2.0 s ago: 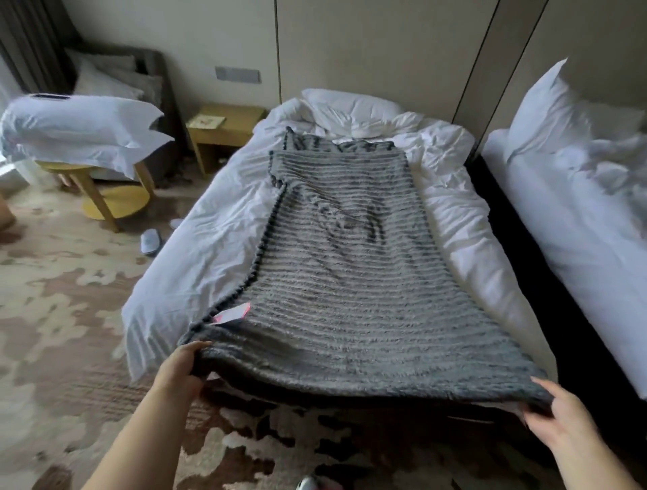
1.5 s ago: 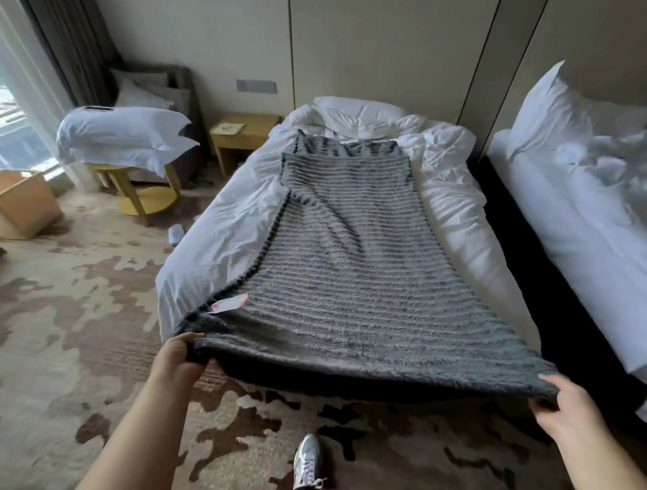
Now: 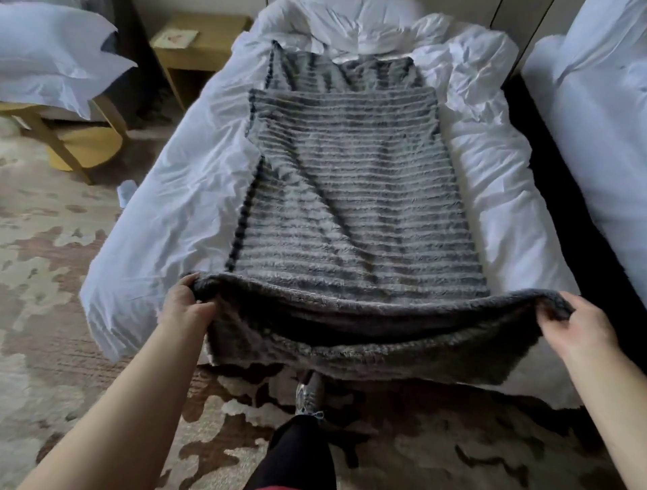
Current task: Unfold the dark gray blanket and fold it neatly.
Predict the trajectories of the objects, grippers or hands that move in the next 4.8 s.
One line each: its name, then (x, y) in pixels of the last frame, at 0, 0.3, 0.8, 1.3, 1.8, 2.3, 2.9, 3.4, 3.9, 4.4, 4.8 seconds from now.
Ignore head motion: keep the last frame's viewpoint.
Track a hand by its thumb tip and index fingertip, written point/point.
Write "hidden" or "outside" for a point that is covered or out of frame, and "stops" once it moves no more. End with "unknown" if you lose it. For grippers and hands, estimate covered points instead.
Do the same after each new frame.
dark gray ribbed fleece blanket: (354, 232) (347, 210) (351, 210) (350, 206) (291, 221) (264, 225) (341, 202) (347, 220) (362, 209) stops
left hand: (217, 279)/(212, 271) (251, 254)/(240, 239) (255, 260)/(259, 253) (239, 278)/(210, 286) (234, 349)/(211, 361) (229, 359)/(220, 369) (310, 257)/(313, 250) (376, 263)/(371, 261) (382, 263)/(379, 251) (378, 260)/(369, 252) (372, 265)/(374, 258)
right hand: (561, 298)/(547, 292) (421, 260)/(428, 254) (349, 278)/(355, 274) (308, 258)/(318, 250) (252, 261)/(258, 253) (255, 257)/(253, 252) (330, 266)/(337, 259) (468, 269)/(461, 266) (483, 269)/(490, 268) (463, 262)/(471, 258) (475, 295)/(478, 297)

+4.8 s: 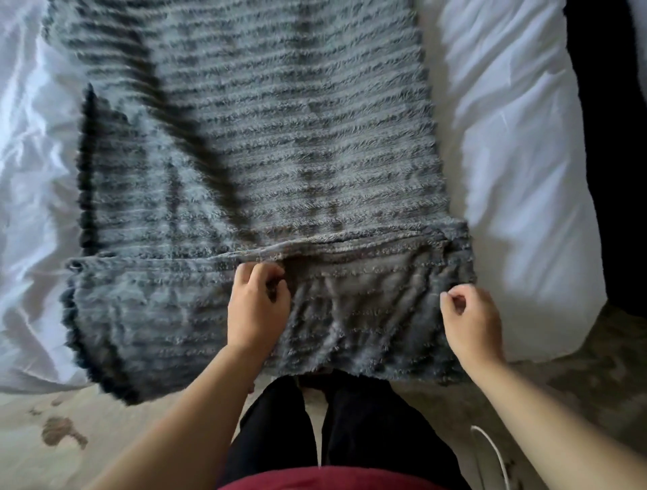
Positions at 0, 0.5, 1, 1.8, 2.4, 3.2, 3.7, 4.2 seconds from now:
dark gray ribbed fleece blanket: (263, 187) (281, 256) (270, 258) (197, 268) (236, 411) (205, 286) (228, 195) (237, 150)
left hand: (280, 285)/(281, 274) (218, 367)/(231, 378) (120, 408)/(153, 388) outside outside outside outside (90, 346)/(105, 337)
right hand: (442, 294)/(447, 296) (371, 365)/(371, 366) (430, 377)/(412, 370) outside outside outside (568, 334)/(541, 303) (374, 241)/(365, 243)

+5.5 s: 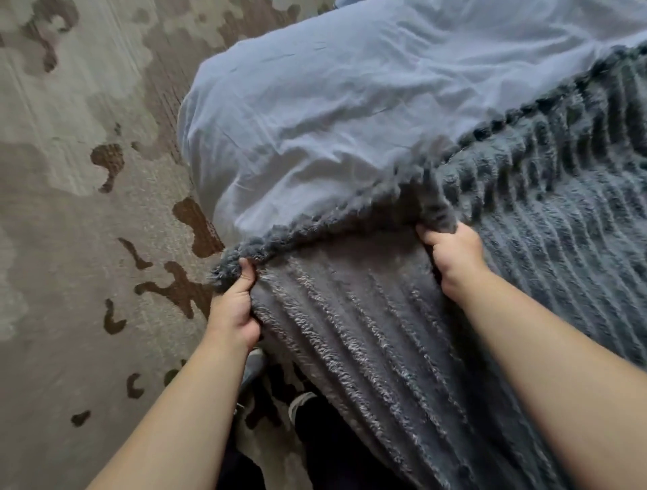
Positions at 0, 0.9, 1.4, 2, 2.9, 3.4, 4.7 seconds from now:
dark gray ribbed fleece blanket: (495, 253) (498, 327) (503, 346) (488, 370) (554, 451) (582, 455) outside
left hand: (252, 255)/(271, 267) (476, 411)/(480, 375) (466, 402)/(469, 381) (345, 308)/(354, 327) (237, 281)/(272, 286) (270, 301)/(283, 289) (465, 234)/(433, 204)
right hand: (410, 226)/(416, 224) (502, 437)/(521, 419) outside outside outside outside (637, 418)/(610, 408)

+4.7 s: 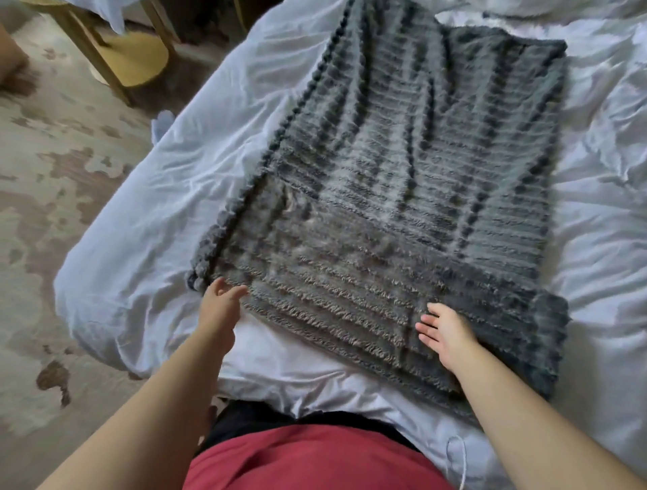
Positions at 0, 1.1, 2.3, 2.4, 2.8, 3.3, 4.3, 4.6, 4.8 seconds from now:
dark gray ribbed fleece blanket: (399, 217) (357, 183) (386, 237) (386, 228) (413, 221) (399, 228) (352, 338) (332, 386) (305, 419)
left hand: (245, 286)/(227, 277) (238, 203)/(237, 205) (404, 293)/(407, 271) (396, 295)/(398, 270) (296, 323)/(285, 305) (260, 262)/(268, 262) unknown
right hand: (427, 306)/(422, 308) (280, 233)/(295, 221) (490, 327)/(512, 313) (489, 338)/(511, 324) (429, 397)/(429, 406) (505, 368)/(492, 362) unknown

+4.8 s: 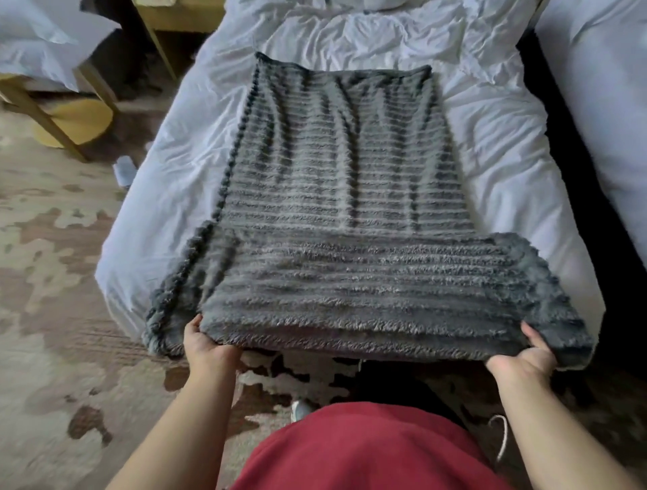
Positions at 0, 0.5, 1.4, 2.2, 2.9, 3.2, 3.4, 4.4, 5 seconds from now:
dark gray ribbed fleece blanket: (354, 232) (351, 196) (345, 156) (307, 146) (332, 145) (339, 156) (340, 160) (357, 156) (343, 173)
left hand: (215, 307)/(225, 297) (218, 227)/(227, 219) (249, 201)/(218, 208) (223, 162)/(217, 171) (246, 149)/(235, 138) (343, 175)/(343, 167) (383, 179)/(375, 166) (337, 201)/(328, 205) (274, 202)/(273, 218)
right hand: (511, 317)/(512, 318) (514, 243)/(507, 241) (357, 174)/(361, 175) (246, 174)/(257, 175) (308, 165)/(317, 160) (349, 188)/(351, 181) (382, 195)/(383, 186) (425, 220)/(421, 221) (440, 215)/(428, 219)

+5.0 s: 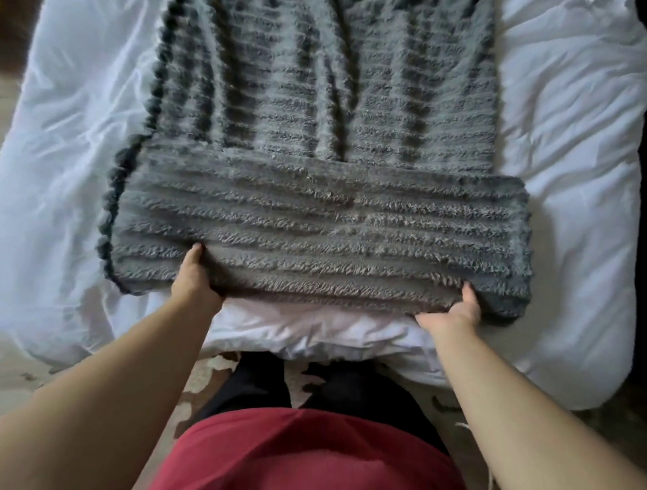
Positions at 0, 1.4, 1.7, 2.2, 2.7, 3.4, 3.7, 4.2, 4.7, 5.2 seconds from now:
dark gray ribbed fleece blanket: (323, 172) (332, 117) (332, 117) (324, 101) (291, 99) (321, 106) (322, 117) (298, 124) (300, 138) (322, 136)
left hand: (208, 239)/(213, 250) (205, 200)/(214, 204) (184, 175)/(181, 176) (173, 119)/(155, 126) (137, 70)/(120, 66) (239, 102)/(227, 79) (210, 71)/(202, 67) (228, 106)/(221, 96) (222, 106)/(210, 91) (154, 97)/(150, 92)
right hand: (457, 274)/(438, 272) (457, 211)/(446, 217) (436, 206)/(428, 204) (246, 97)/(236, 90) (191, 101)/(203, 61) (253, 99)/(256, 80) (254, 68)/(265, 59) (215, 30)/(230, 20) (230, 99)/(197, 75) (309, 66)/(302, 63)

